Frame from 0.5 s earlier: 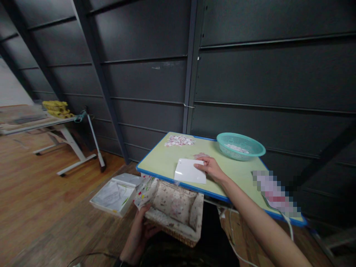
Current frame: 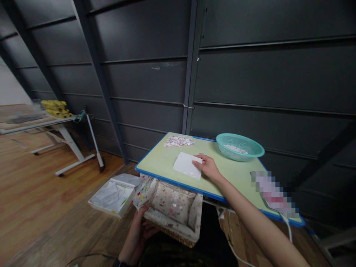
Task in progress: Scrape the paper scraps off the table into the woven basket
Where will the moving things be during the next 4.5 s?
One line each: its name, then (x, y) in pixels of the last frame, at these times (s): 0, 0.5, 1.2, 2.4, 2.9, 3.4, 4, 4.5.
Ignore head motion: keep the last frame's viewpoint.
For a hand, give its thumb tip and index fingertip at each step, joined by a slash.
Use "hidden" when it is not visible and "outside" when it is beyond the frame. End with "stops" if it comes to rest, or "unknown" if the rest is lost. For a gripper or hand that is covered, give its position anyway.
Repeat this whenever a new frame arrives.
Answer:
white plastic scraper: (187, 165) (188, 174) (208, 160) (197, 158) (201, 161) (205, 165) (200, 167) (197, 171)
fabric-lined woven basket: hidden (172, 210) (180, 217) (176, 215) (176, 215) (176, 214) (181, 213) (183, 213)
right hand: (193, 162)/(193, 161) (193, 167)/(194, 166) (216, 156)/(214, 155) (202, 156)/(200, 155) (207, 158)/(204, 157) (213, 162)/(210, 160) (207, 163)/(206, 162) (203, 168)/(201, 166)

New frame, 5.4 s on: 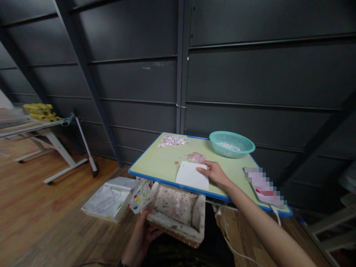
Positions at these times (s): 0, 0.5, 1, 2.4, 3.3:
white plastic scraper: (192, 175) (192, 158) (187, 158) (190, 152) (189, 159)
fabric-lined woven basket: (177, 212) (175, 213) (170, 211) stops
left hand: (153, 208)/(151, 204) (151, 207)/(149, 204) (145, 207)/(146, 206) stops
right hand: (198, 169)/(198, 169) (197, 154)/(197, 154) (191, 154)/(192, 155) (196, 149)/(194, 149) (199, 154)/(198, 156)

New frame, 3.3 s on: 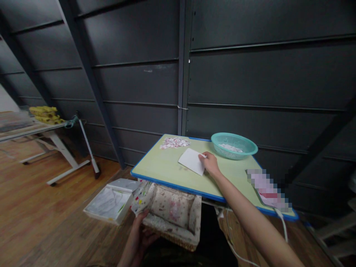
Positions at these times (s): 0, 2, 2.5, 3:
white plastic scraper: (191, 161) (188, 155) (177, 171) (189, 162)
right hand: (201, 156)/(200, 158) (195, 152)/(195, 152) (183, 164)/(184, 165) (196, 158)/(196, 160)

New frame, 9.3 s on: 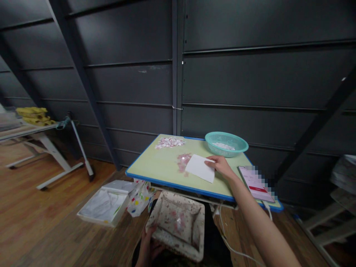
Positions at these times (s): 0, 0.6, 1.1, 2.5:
white plastic scraper: (200, 168) (203, 166) (194, 177) (200, 170)
fabric-lined woven basket: (177, 224) (177, 223) (180, 217) (177, 215)
left hand: (156, 225)/(152, 222) (156, 224)/(152, 222) (156, 211)/(156, 210) (152, 210)/(151, 208)
right hand: (206, 163)/(203, 163) (208, 161)/(206, 161) (199, 173)/(197, 175) (204, 163)/(202, 162)

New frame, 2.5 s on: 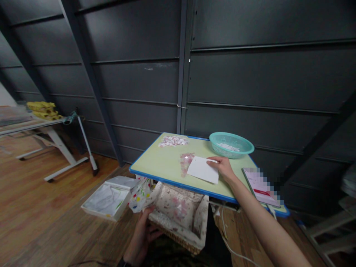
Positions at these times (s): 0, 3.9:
right hand: (208, 163)/(205, 162) (214, 156)/(212, 156)

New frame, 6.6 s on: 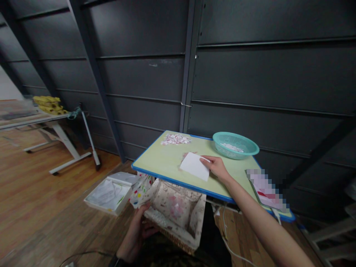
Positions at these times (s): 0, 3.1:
pink paper scraps: (185, 156) (174, 207)

